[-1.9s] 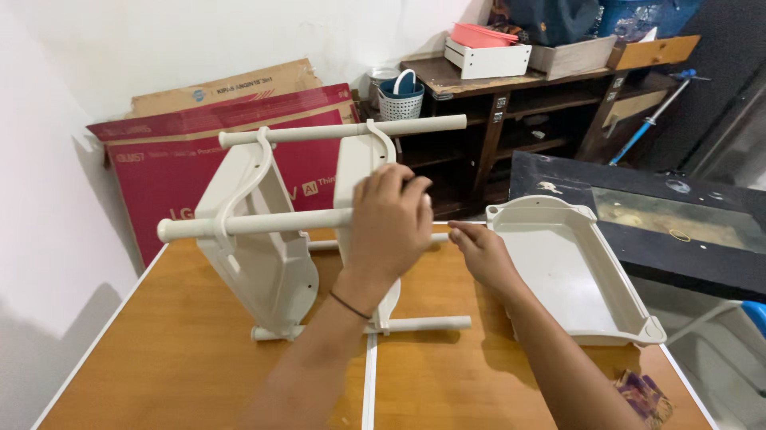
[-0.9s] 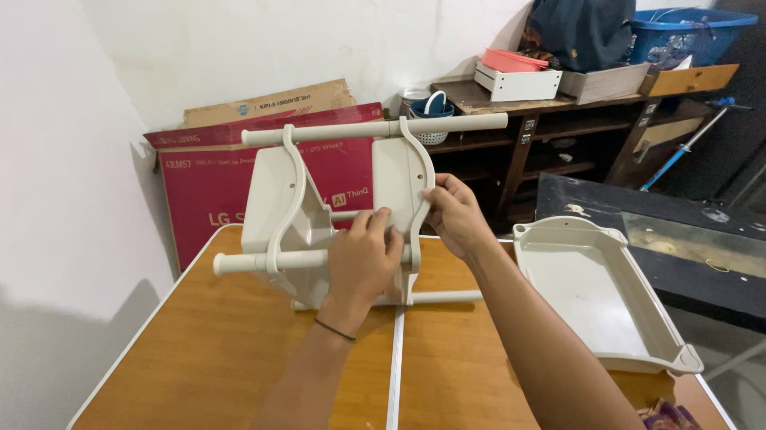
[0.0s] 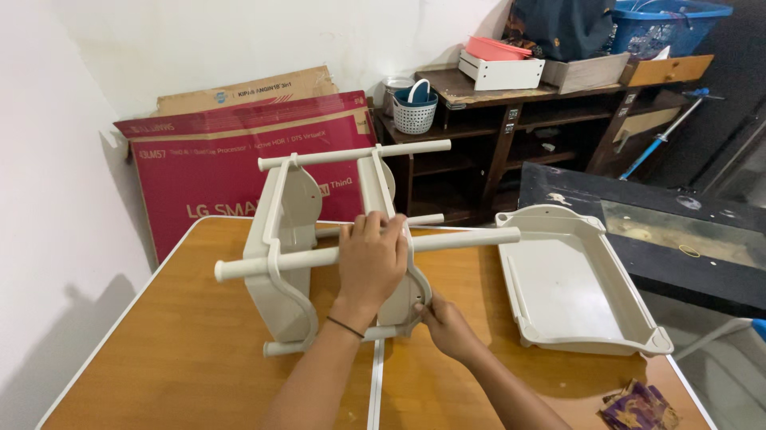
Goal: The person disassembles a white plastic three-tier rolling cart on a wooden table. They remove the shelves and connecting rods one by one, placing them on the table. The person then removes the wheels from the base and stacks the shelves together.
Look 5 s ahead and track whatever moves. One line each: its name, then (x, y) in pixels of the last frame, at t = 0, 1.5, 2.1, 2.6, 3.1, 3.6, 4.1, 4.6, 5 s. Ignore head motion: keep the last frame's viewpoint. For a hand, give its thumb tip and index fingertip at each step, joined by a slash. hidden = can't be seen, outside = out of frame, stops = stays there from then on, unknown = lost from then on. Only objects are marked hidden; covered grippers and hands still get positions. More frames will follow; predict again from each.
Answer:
white cart base shelf with legs: (285, 251) (300, 245) (300, 244) (300, 244) (300, 244) (300, 244) (298, 252) (300, 242) (306, 208)
white plastic shelf tray: (389, 239) (400, 240) (397, 242) (397, 242) (397, 242) (397, 242) (400, 251) (405, 241) (410, 205)
white plastic connecting rod: (467, 239) (479, 284) (541, 285) (543, 296) (542, 293) (537, 302) stops
white plastic connecting rod: (415, 148) (444, 152) (443, 154) (443, 154) (443, 154) (443, 154) (445, 160) (452, 147) (479, 109)
white plastic connecting rod: (416, 220) (436, 222) (438, 224) (438, 224) (438, 224) (438, 224) (436, 230) (442, 214) (455, 151)
left hand: (404, 236)/(403, 220) (412, 248)/(410, 245) (517, 291)/(517, 277) (532, 330)/(519, 305) (531, 314)/(523, 283) (375, 223)/(368, 227) (375, 253)/(374, 261) (395, 264)/(383, 275) (400, 270)/(391, 241)
right hand: (418, 305)/(414, 296) (479, 299)/(486, 282) (541, 301)/(549, 280) (544, 316)/(552, 299) (546, 304)/(543, 292) (434, 238)/(423, 238) (404, 238)/(394, 241) (395, 223)/(398, 222) (402, 222)/(409, 216)

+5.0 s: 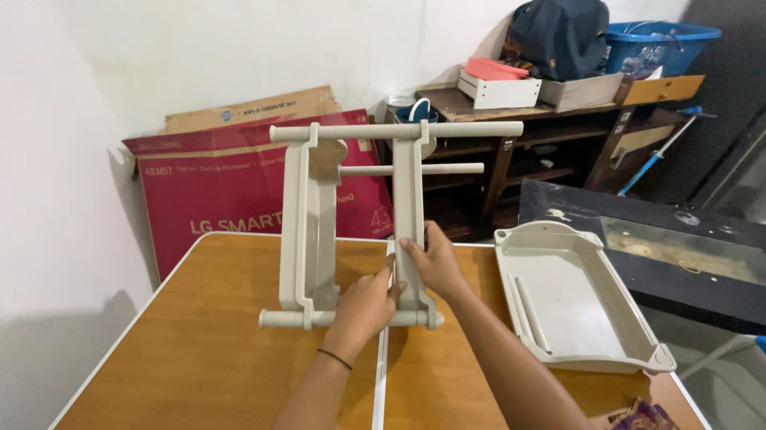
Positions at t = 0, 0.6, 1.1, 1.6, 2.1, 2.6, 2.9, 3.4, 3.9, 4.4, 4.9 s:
white cart base shelf with legs: (309, 225) (295, 236) (285, 243) (287, 244) (289, 238) (284, 237) (292, 236) (292, 236) (292, 236) (287, 233) (305, 215)
white plastic shelf tray: (410, 221) (400, 233) (394, 246) (395, 246) (397, 244) (396, 244) (391, 231) (391, 231) (391, 231) (400, 236) (414, 216)
white plastic connecting rod: (475, 129) (476, 201) (471, 225) (475, 222) (482, 221) (473, 247) (508, 273) (549, 314) stops
white plastic connecting rod: (452, 168) (457, 143) (444, 149) (444, 145) (452, 143) (447, 142) (449, 139) (449, 139) (449, 139) (452, 141) (476, 147)
left hand: (402, 284)/(392, 255) (423, 200)/(420, 176) (414, 197)/(415, 194) (419, 199)/(419, 178) (416, 206)/(424, 177) (422, 192)/(423, 183) (502, 243)/(499, 236) (534, 347)/(527, 339) (522, 265)/(513, 262) (386, 202)/(377, 206) (397, 277)/(384, 232)
right hand: (402, 237)/(409, 232) (383, 297)/(393, 295) (427, 258)/(441, 270) (437, 218)/(452, 227) (434, 231)/(459, 222) (451, 253)/(472, 235) (495, 274)/(497, 261) (552, 324)/(561, 304) (527, 269)/(525, 265) (406, 182)/(400, 184) (418, 240)/(420, 231)

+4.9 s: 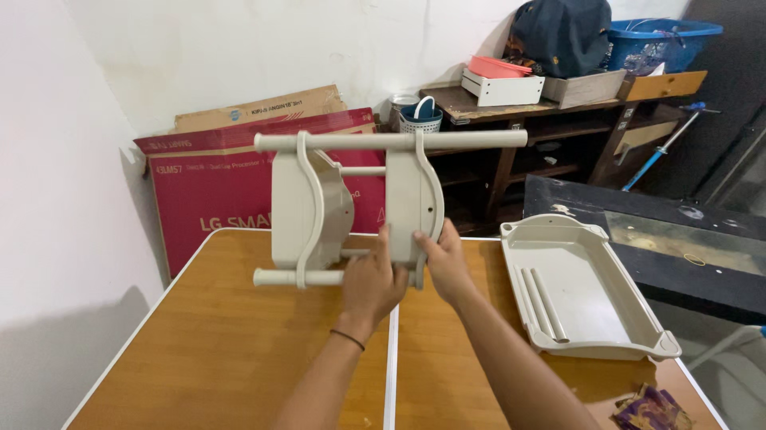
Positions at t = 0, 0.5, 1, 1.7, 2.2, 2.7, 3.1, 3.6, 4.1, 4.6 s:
white cart base shelf with legs: (306, 209) (297, 256) (302, 249) (309, 250) (303, 250) (317, 244) (317, 244) (317, 244) (317, 244) (309, 252)
white plastic shelf tray: (413, 209) (393, 240) (400, 244) (403, 246) (399, 246) (411, 236) (411, 236) (411, 236) (411, 236) (405, 245)
white plastic connecting rod: (474, 140) (469, 258) (473, 261) (471, 258) (480, 275) (569, 281) (573, 291) (566, 293) (543, 286) (543, 286)
left hand: (397, 268)/(384, 224) (424, 259)/(419, 263) (416, 240)/(416, 235) (420, 251)/(416, 238) (425, 243)/(418, 228) (546, 325)/(540, 320) (547, 333)/(544, 319) (542, 335)/(535, 318) (458, 259)/(456, 254) (411, 286)/(408, 269)
right hand: (418, 232)/(420, 223) (414, 324)/(415, 305) (440, 310)/(456, 322) (442, 277)/(453, 263) (467, 292)/(482, 289) (568, 304)/(570, 286) (562, 312)/(569, 299) (570, 316)/(567, 315) (525, 282)/(523, 275) (416, 298)/(417, 295)

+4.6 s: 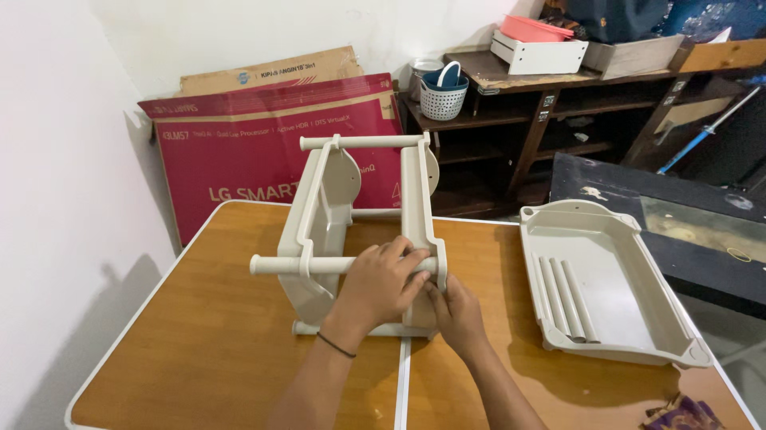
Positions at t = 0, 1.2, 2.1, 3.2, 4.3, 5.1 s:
white plastic shelf tray: (421, 229) (431, 236) (435, 235) (453, 225) (446, 231) (446, 233)
left hand: (425, 275)/(423, 256) (451, 285)/(432, 260) (448, 293)/(439, 251) (432, 319)/(417, 294) (462, 243)/(459, 219) (463, 253)/(449, 220)
right hand: (429, 285)/(430, 282) (444, 293)/(444, 291) (445, 288)/(444, 282) (466, 278)/(452, 277) (445, 274)/(452, 277) (438, 276)/(444, 262)

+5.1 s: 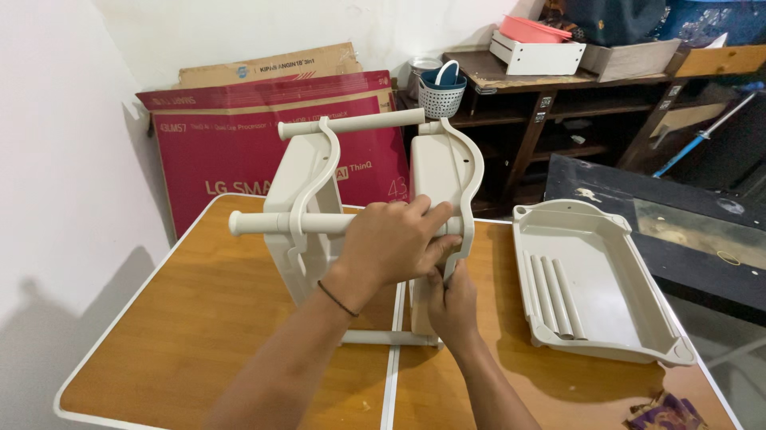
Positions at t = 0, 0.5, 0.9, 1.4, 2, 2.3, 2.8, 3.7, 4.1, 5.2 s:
white cart base shelf with legs: (305, 221) (315, 216) (312, 216) (317, 224) (335, 210) (337, 190) (337, 217) (333, 226) stops
white plastic shelf tray: (442, 225) (452, 223) (448, 221) (444, 221) (448, 207) (446, 187) (443, 228) (437, 233) stops
left hand: (457, 244)/(444, 212) (454, 249)/(421, 213) (444, 242)/(432, 205) (415, 295)/(409, 287) (421, 323)/(424, 303) (425, 300)/(426, 281) (430, 274)/(418, 254) (440, 274)/(436, 254) (447, 273)/(434, 261) (422, 286)/(416, 267)
right hand: (433, 268)/(439, 255) (437, 267)/(440, 253) (423, 279)/(425, 271) (428, 314)/(430, 309) (437, 277)/(447, 284) (452, 258)/(455, 281) (472, 261)/(449, 281) (442, 293)/(447, 291) (443, 294)/(449, 295) (440, 313)/(441, 314)

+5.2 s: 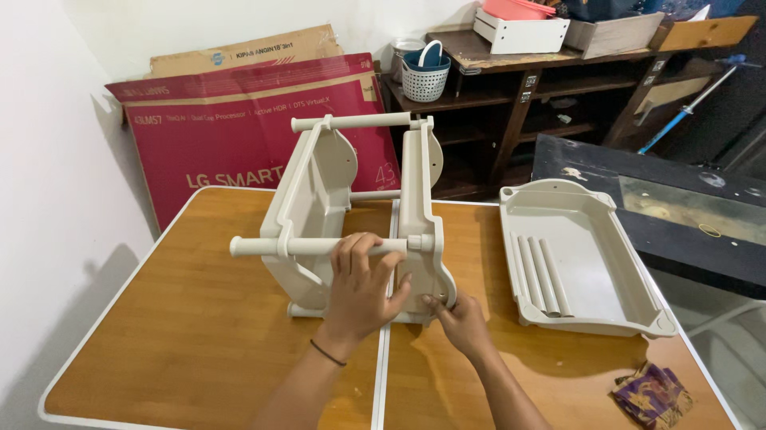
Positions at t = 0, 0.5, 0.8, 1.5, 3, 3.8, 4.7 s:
white cart base shelf with legs: (309, 215) (303, 216) (302, 218) (284, 187) (294, 194) (289, 189) (278, 197)
white plastic shelf tray: (421, 217) (425, 216) (429, 217) (429, 190) (428, 203) (444, 192) (436, 238)
left hand: (407, 273)/(399, 254) (413, 309)/(395, 275) (418, 313)/(396, 300) (423, 241)/(386, 228) (440, 199)/(410, 183) (433, 209)/(394, 187) (408, 207)/(398, 171)
right hand: (427, 298)/(428, 299) (435, 256)/(433, 256) (448, 247)/(439, 252) (424, 261)/(420, 255) (423, 221)/(432, 217) (466, 210)/(474, 191) (415, 286)/(419, 251)

